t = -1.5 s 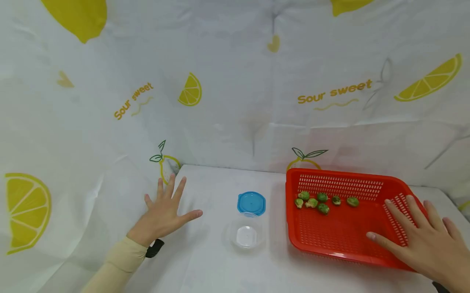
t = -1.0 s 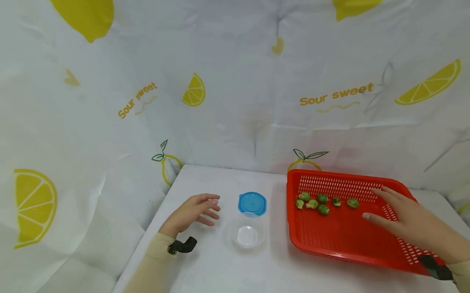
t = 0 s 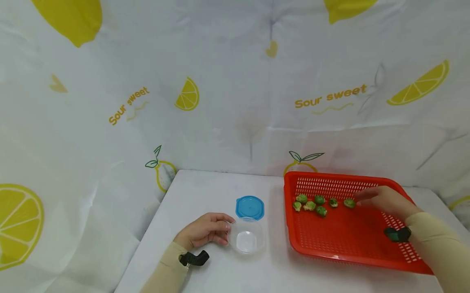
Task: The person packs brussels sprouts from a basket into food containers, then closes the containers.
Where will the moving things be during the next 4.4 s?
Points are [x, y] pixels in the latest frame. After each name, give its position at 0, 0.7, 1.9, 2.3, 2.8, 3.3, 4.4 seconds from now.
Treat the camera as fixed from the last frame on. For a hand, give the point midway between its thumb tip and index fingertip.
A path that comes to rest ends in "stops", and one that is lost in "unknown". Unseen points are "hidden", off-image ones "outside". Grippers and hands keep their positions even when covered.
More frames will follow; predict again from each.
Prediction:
light green brussels sprout: [350, 203] [348, 203] [347, 199] [334, 196] [299, 201] [256, 214] [238, 227]
right hand: [364, 201] [357, 202] [355, 199] [343, 195] [306, 202] [264, 214] [244, 229]

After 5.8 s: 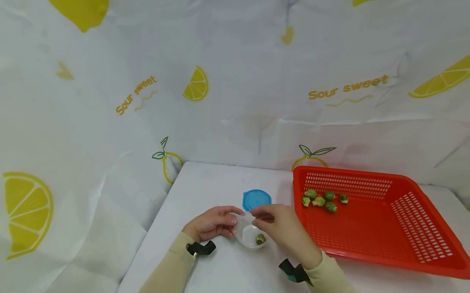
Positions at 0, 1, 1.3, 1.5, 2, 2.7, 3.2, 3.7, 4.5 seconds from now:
small dark brussels sprout: [344, 199] [344, 199] [344, 199] [344, 199] [343, 198] [342, 199] [341, 198] [348, 193] [317, 200]
right hand: [257, 220] [350, 192] [355, 196] [358, 197] [353, 198] [350, 200] [349, 200] [355, 195] [324, 202]

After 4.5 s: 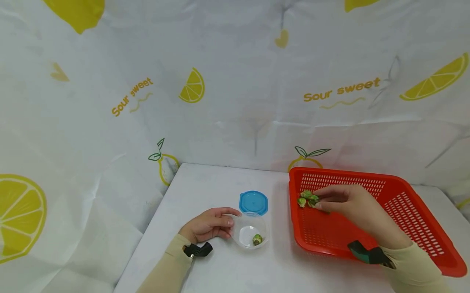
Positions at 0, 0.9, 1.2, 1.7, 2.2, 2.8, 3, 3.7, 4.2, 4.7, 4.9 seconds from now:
small dark brussels sprout: [313, 200] [250, 223] [246, 229] [247, 234] [245, 239] [243, 230] stops
right hand: [320, 202] [255, 225] [250, 232] [250, 237] [251, 238] [250, 237] [253, 232] [320, 194] [334, 201] [332, 206] [332, 207]

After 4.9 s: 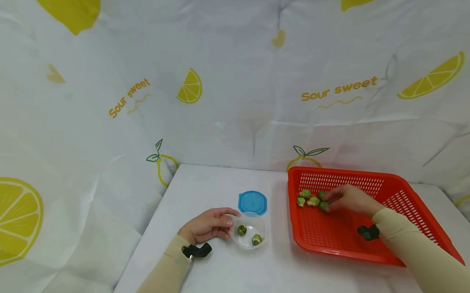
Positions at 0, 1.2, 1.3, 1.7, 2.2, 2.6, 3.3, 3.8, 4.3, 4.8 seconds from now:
large green brussels sprout: [324, 206] [327, 202] [326, 201] [323, 199] [313, 198] [294, 202] [250, 217] [240, 228] [242, 229] [242, 232]
right hand: [331, 206] [332, 203] [332, 203] [328, 201] [318, 201] [300, 203] [255, 217] [245, 229] [246, 232] [245, 234]

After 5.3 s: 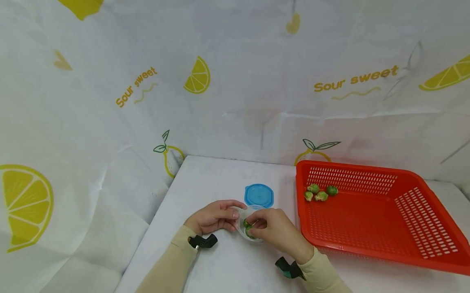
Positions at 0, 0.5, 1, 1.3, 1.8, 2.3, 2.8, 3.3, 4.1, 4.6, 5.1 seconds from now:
round green brussels sprout: [332, 190] [332, 190] [332, 190] [332, 190] [332, 190] [332, 190] [332, 191] [330, 191] [337, 187] [341, 191] [308, 199]
right hand: [253, 230] [260, 223] [315, 189] [336, 185] [345, 188] [344, 191] [343, 192] [340, 193] [347, 189] [348, 192] [316, 200]

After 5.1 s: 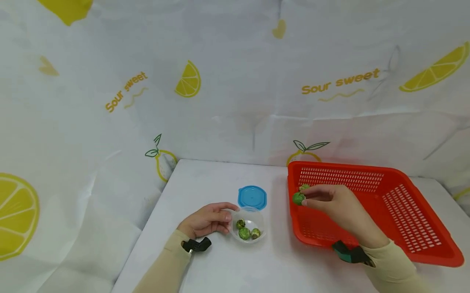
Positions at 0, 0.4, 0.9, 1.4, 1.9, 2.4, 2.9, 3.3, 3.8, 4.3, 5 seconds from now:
round green brussels sprout: [298, 199] [269, 205] [251, 213] [248, 216] [250, 216] [252, 223] stops
right hand: [307, 200] [278, 204] [259, 213] [255, 217] [256, 218] [257, 218] [265, 212] [301, 190] [324, 188] [322, 192] [320, 196]

